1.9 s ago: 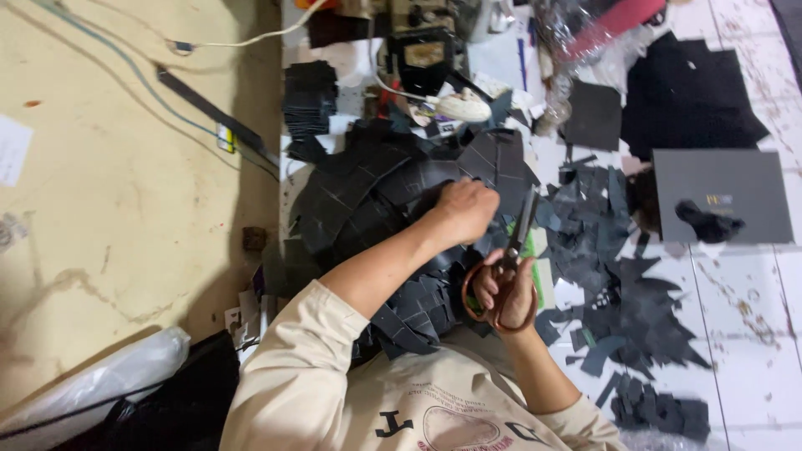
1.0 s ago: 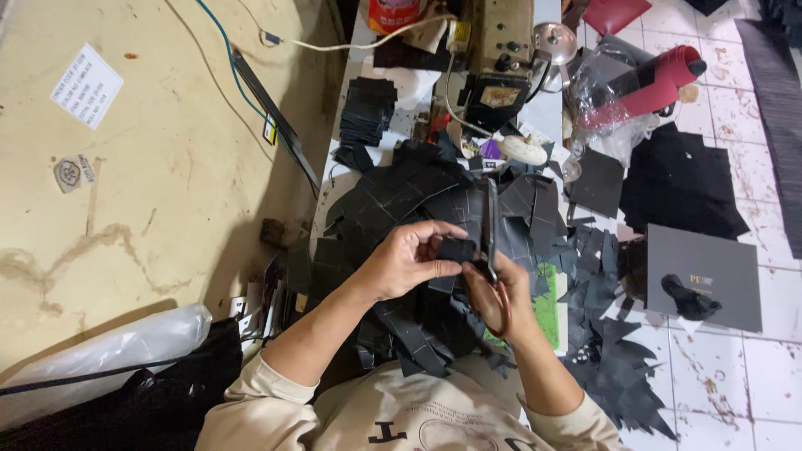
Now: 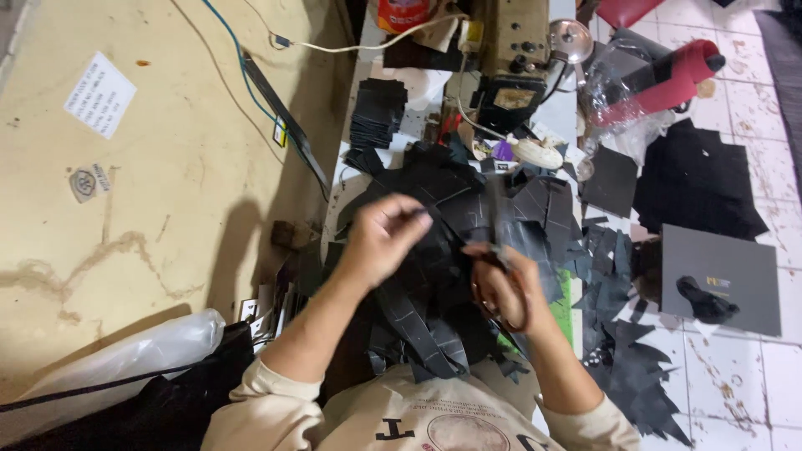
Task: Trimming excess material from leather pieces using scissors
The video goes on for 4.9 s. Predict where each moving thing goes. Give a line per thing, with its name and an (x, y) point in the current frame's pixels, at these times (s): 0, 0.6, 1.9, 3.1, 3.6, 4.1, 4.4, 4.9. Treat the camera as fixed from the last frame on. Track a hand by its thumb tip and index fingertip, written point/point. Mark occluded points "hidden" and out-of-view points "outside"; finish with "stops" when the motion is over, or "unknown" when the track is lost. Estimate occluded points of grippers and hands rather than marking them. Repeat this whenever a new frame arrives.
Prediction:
large scissors with reddish-brown handles: (499, 257) (538, 277) (547, 293) (495, 323) (493, 322) (492, 320) (491, 321) (495, 316)
small bunch of black leather rectangles: (407, 218) (369, 88) hidden hidden hidden hidden hidden hidden
black leather sheet with white grid lines: hidden (515, 228) (512, 207) (421, 237) (419, 239) (415, 242) stops
left hand: (428, 223)/(425, 213) (377, 90)/(369, 80) (482, 252)/(468, 235) (473, 271)/(457, 244) (475, 273)/(458, 248) (475, 275)/(460, 251) (476, 275)/(458, 250) (474, 282)/(457, 254)
right hand: (481, 265)/(468, 260) (521, 285)/(508, 271) (523, 298)/(520, 284) (495, 339)/(466, 303) (495, 342)/(463, 305) (492, 339)/(464, 312) stops

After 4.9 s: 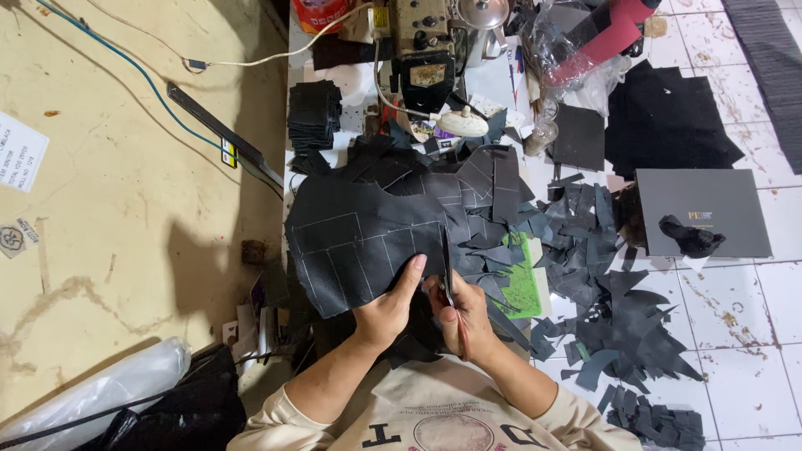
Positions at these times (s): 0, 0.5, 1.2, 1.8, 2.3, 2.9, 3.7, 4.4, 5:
black leather sheet with white grid lines: (368, 241) (371, 243) (377, 249) (382, 252) (379, 208) (388, 213) (393, 217) (395, 221) (407, 233)
left hand: (425, 264)/(403, 240) (423, 270)/(401, 244) (432, 278)/(410, 250) (431, 282)/(417, 256) (403, 246)/(381, 205) (394, 261)/(385, 211) (407, 274)/(373, 231) (418, 275)/(378, 238) (400, 284)/(394, 252)
right hand: (450, 315)/(426, 293) (448, 312)/(426, 296) (456, 305)/(434, 306) (461, 306)/(438, 305) (460, 312)/(428, 304) (438, 323)/(415, 299) (441, 324)/(421, 306) (439, 328)/(421, 307) (441, 323)/(423, 313)

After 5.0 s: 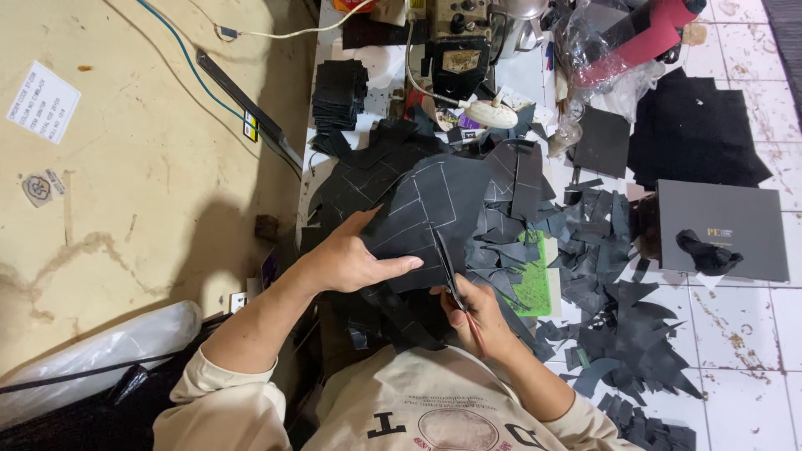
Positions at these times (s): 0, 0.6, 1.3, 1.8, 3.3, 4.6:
black leather sheet with white grid lines: (426, 220) (432, 228) (434, 234) (424, 258) (426, 274) (434, 286)
left hand: (414, 271)/(410, 239) (416, 274)/(418, 240) (419, 238)/(411, 186) (414, 219)/(414, 228) (423, 237)/(422, 247) (436, 251)/(433, 265)
right hand: (453, 313)/(435, 302) (451, 312)/(440, 310) (445, 311)/(448, 313) (451, 310)/(438, 307) (452, 316)/(443, 313) (450, 316)/(447, 316)

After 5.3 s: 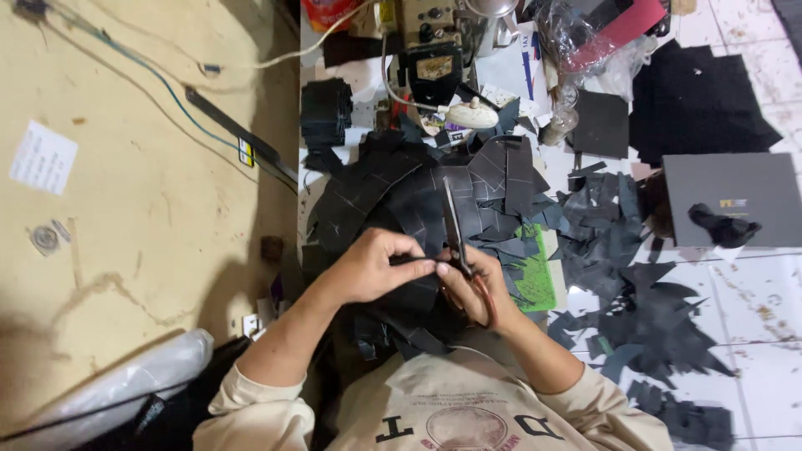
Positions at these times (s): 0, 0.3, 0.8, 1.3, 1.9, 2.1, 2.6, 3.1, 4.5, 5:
large scissors with reddish-brown handles: (462, 257) (472, 248) (470, 259) (457, 289) (458, 290) (457, 290) (454, 285) (456, 283) (487, 256) (463, 300)
black leather sheet with white grid lines: (416, 283) (417, 255) (412, 245) (409, 253) (413, 257) (412, 256) (414, 263) (419, 271) (428, 257) (409, 239)
left hand: (426, 271)/(425, 270) (411, 230)/(417, 225) (413, 220)/(408, 218) (414, 222)/(411, 226) (413, 228)/(409, 231) (414, 228)/(409, 228) (421, 237)/(415, 241) (427, 245)/(422, 250) (419, 235)/(419, 239) (401, 211)/(406, 212)
right hand: (443, 264)/(439, 269) (453, 251)/(450, 256) (455, 265)/(444, 267) (458, 306)/(432, 286) (456, 308)/(438, 297) (453, 307)/(443, 303) (453, 304)/(439, 301) (452, 299)/(449, 305) (468, 257)/(468, 269) (467, 316)/(442, 302)

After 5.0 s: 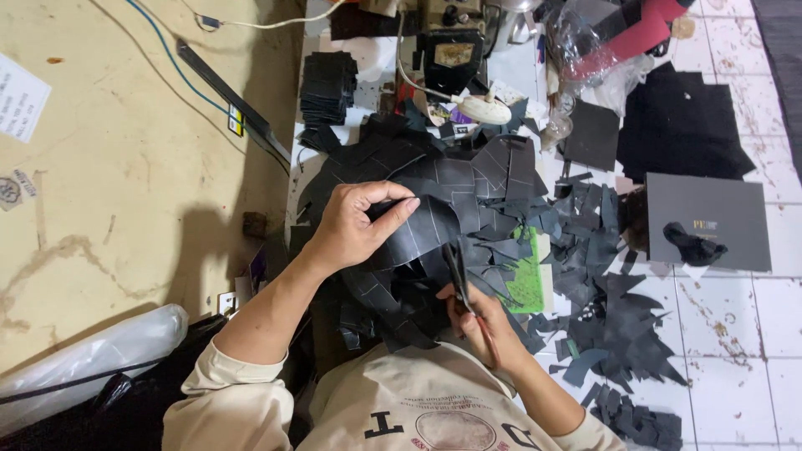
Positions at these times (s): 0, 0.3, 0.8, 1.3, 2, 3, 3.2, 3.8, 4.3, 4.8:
large scissors with reddish-brown handles: (462, 298) (460, 293) (463, 291) (461, 294) (461, 293) (455, 281) (454, 280) (483, 263) (457, 293) (458, 292)
black leather sheet with white grid lines: (417, 233) (424, 246) (424, 252) (424, 253) (424, 264) (422, 270) (419, 270) (423, 243) stops
left hand: (412, 203)/(417, 205) (421, 217)/(423, 218) (420, 221)/(422, 223) (421, 221)/(421, 224) (426, 233)/(426, 239) (428, 241)/(429, 248) (426, 239)/(426, 245) (417, 232)/(418, 233) stops
right hand: (467, 316)/(439, 298) (459, 306)/(435, 293) (460, 309)/(446, 307) (459, 313)/(452, 314) (457, 309)/(454, 316) (455, 287)/(449, 306) (453, 287)/(446, 307) (478, 268)/(458, 269) (457, 307)/(432, 294) (453, 306)/(434, 294)

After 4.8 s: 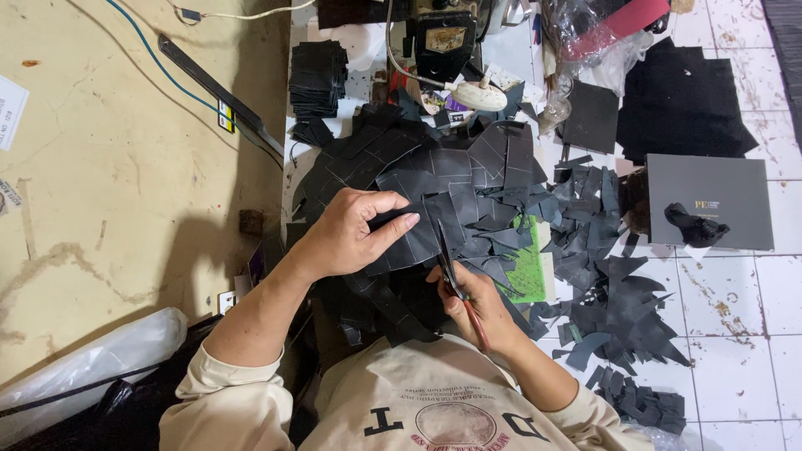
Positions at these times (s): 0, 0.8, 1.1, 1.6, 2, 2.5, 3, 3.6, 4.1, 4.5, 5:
large scissors with reddish-brown handles: (454, 284) (453, 277) (453, 279) (458, 283) (459, 284) (460, 282) (465, 271) (485, 253) (464, 284) (455, 283) (453, 280)
black leather sheet with white grid lines: (416, 237) (419, 239) (418, 240) (426, 255) (429, 259) (431, 263) (428, 265) (432, 218) (423, 206) (434, 219) (435, 222)
left hand: (410, 220)/(409, 226) (415, 222)/(411, 228) (412, 218)/(411, 227) (428, 237)/(420, 244) (431, 241)/(422, 248) (437, 244)/(431, 255) (439, 241)/(434, 250) (419, 226)/(422, 215) (417, 225)/(413, 204) (432, 238)/(430, 221) (429, 239)/(427, 222)
right hand: (449, 298)/(430, 287) (455, 296)/(442, 302) (455, 296)/(442, 299) (458, 301)/(444, 304) (456, 306)/(451, 309) (457, 298)/(453, 306) (462, 275)/(456, 292) (474, 259)/(459, 258) (467, 302)/(437, 270) (453, 299)/(428, 273) (453, 297)/(430, 277)

